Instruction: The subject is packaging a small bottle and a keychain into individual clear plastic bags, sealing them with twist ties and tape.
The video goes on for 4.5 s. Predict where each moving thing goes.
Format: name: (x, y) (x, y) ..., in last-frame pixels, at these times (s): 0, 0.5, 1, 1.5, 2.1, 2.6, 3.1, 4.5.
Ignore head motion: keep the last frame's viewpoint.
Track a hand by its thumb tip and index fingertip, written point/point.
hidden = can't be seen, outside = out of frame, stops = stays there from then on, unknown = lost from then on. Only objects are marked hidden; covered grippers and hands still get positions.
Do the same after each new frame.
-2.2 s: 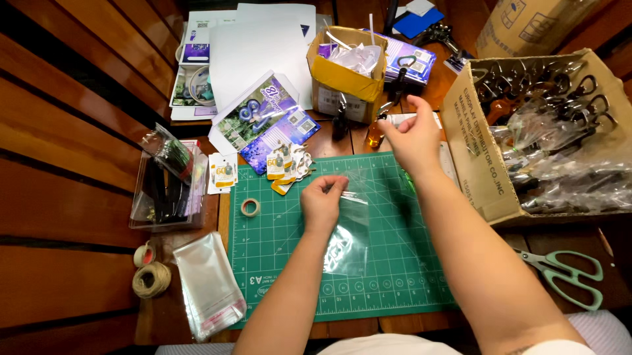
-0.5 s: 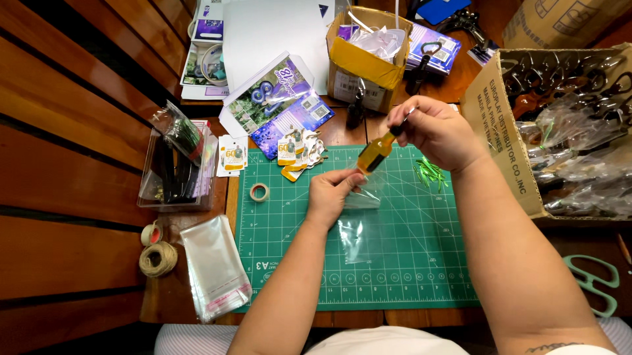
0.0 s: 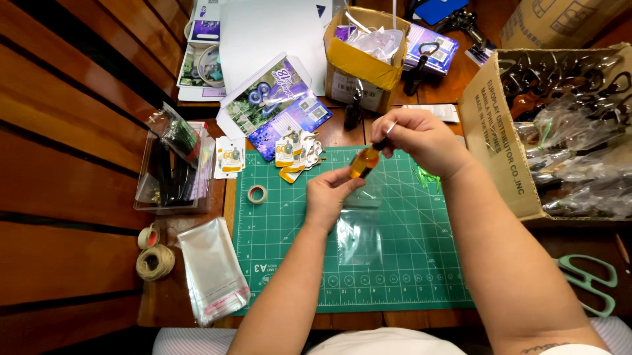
small amber bottle with black carabiner cap: (364, 163) (360, 164) (372, 172) (373, 172) (370, 186) (369, 178) (364, 175) (370, 181)
clear plastic bag: (358, 225) (364, 226) (360, 238) (361, 237) (368, 232) (361, 225) (354, 220) (369, 193)
left hand: (368, 181)/(358, 166) (362, 176)/(354, 162) (378, 193)/(363, 163) (383, 183)/(362, 150) (377, 166)/(355, 137) (391, 204)/(376, 185) (386, 187)/(373, 174) (388, 203)/(380, 179)
right hand: (384, 124)/(380, 137) (388, 128)/(382, 143) (381, 135)/(376, 142) (385, 141)/(382, 142) (371, 142)/(377, 148) (377, 135)/(381, 140) (372, 154)/(376, 152) (380, 164)/(379, 147)

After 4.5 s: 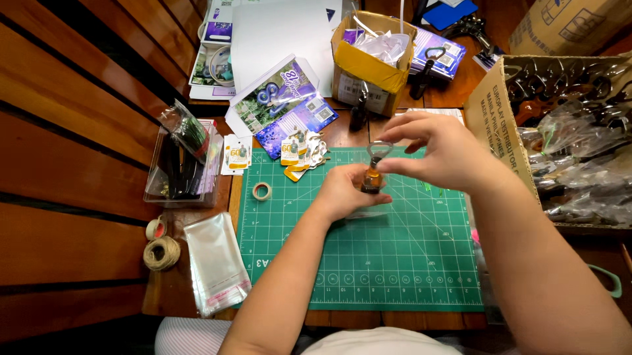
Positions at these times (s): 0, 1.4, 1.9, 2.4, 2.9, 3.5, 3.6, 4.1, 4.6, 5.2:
small amber bottle with black carabiner cap: (372, 180) (362, 170) (368, 170) (373, 177) (376, 189) stops
clear plastic bag: (371, 192) (364, 153) (369, 145) (377, 157) (382, 174) stops
left hand: (390, 204)/(383, 180) (379, 190)/(369, 159) (383, 190)/(372, 156) (389, 197)/(378, 168) (387, 203)/(376, 173) (374, 179)/(372, 173) (371, 177)/(370, 172) (362, 200)/(362, 191) (363, 196)/(361, 195) (383, 183)/(379, 168)
right hand: (382, 164)/(381, 147) (384, 188)/(380, 171) (380, 186)/(379, 180) (389, 186)/(396, 157) (394, 174)/(394, 166) (395, 175)/(397, 164) (395, 176)/(397, 165) (377, 207)/(379, 173) (374, 207)/(383, 194) (398, 176)/(399, 166)

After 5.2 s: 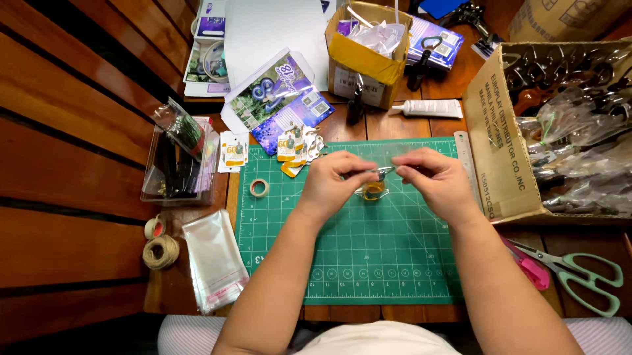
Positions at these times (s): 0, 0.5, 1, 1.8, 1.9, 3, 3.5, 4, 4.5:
left hand: (380, 177)/(376, 162) (381, 166)/(379, 155) (392, 171)/(382, 165) (383, 173)/(379, 158) (384, 173)/(382, 161) (389, 173)/(388, 158) (385, 171)/(387, 154) (389, 165)/(386, 160) (377, 157)/(374, 154)
right hand: (395, 169)/(396, 159) (390, 167)/(394, 162) (392, 169)/(390, 165) (388, 166)/(390, 164) (384, 169)/(386, 165) (400, 167)/(393, 120) (385, 158)/(381, 119) (429, 146)/(431, 120) (441, 182)/(448, 177)

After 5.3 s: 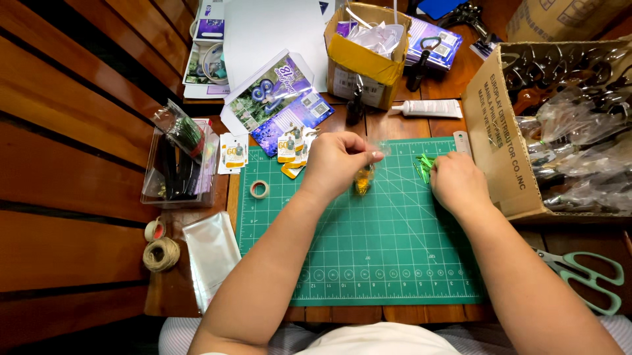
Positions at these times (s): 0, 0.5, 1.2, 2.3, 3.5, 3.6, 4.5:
small amber bottle with black carabiner cap: (363, 180) (365, 181) (366, 180) (367, 175) (371, 189) (371, 189) (373, 195)
clear plastic bag: (366, 173) (367, 172) (369, 168) (371, 163) (374, 179) (374, 179) (375, 188)
green twist tie: hidden (425, 158) (376, 159) hidden hidden hidden hidden
left hand: (380, 156)/(373, 155) (372, 157)/(372, 156) (377, 153)/(377, 151) (375, 148)/(374, 150) (376, 170)/(376, 164) (379, 172)/(377, 166) (385, 176)/(384, 166)
right hand: (435, 172)/(440, 175) (435, 162)/(431, 156) (383, 166)/(382, 160) (386, 149)/(390, 138) (383, 171)/(384, 170) stops

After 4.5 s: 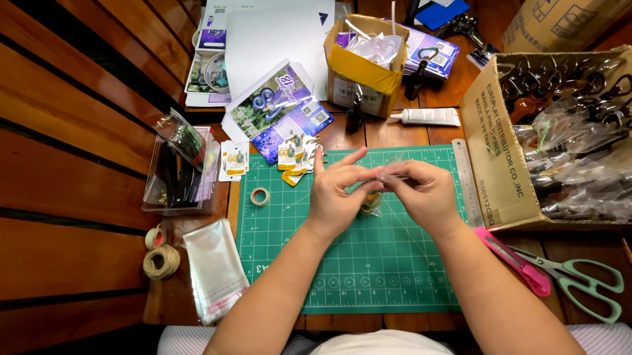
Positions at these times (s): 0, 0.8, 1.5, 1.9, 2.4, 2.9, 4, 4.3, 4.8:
clear plastic bag: (373, 194) (369, 191) (366, 196) (367, 196) (365, 195) (366, 193) (397, 157) stops
left hand: (383, 183)/(382, 173) (379, 177)/(378, 174) (373, 184)/(374, 181) (370, 181)/(372, 181) (369, 183)/(370, 181) (378, 177)/(374, 181) (390, 158)/(384, 156) stops
right hand: (385, 175)/(387, 178) (384, 174)/(382, 173) (379, 178)/(373, 171) (379, 172)/(373, 177) (381, 188)/(379, 178) (380, 173)/(378, 177) (282, 150)/(276, 141) (282, 139)/(285, 144) (283, 138)/(289, 144)

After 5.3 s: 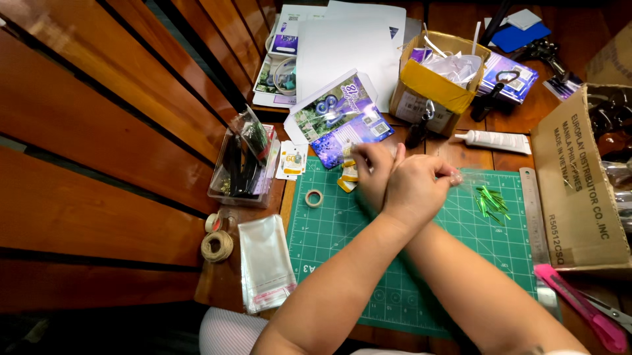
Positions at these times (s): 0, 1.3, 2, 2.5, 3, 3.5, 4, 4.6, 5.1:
clear plastic bag: (464, 178) (438, 193) (442, 195) (441, 194) (439, 193) (439, 193) (434, 190) stops
white and yellow paper tag: (351, 151) hidden hidden (469, 183) (467, 192) (463, 202) (451, 210) (456, 205) (444, 200)
left hand: (460, 180)/(454, 176) (451, 183)/(448, 178) (455, 182)/(452, 179) (456, 181)/(453, 177) (454, 181)/(448, 175) (453, 179)/(449, 176) (451, 181)/(446, 173) (441, 178)/(442, 176) (443, 179)/(446, 174)
right hand: (349, 155)/(350, 156) (459, 173)/(468, 142) (465, 175)/(471, 150) (470, 174)/(472, 152) (462, 180)/(472, 149) (458, 184)/(460, 164) (448, 188)/(455, 178) (453, 183)/(459, 179) (455, 184)/(455, 179)

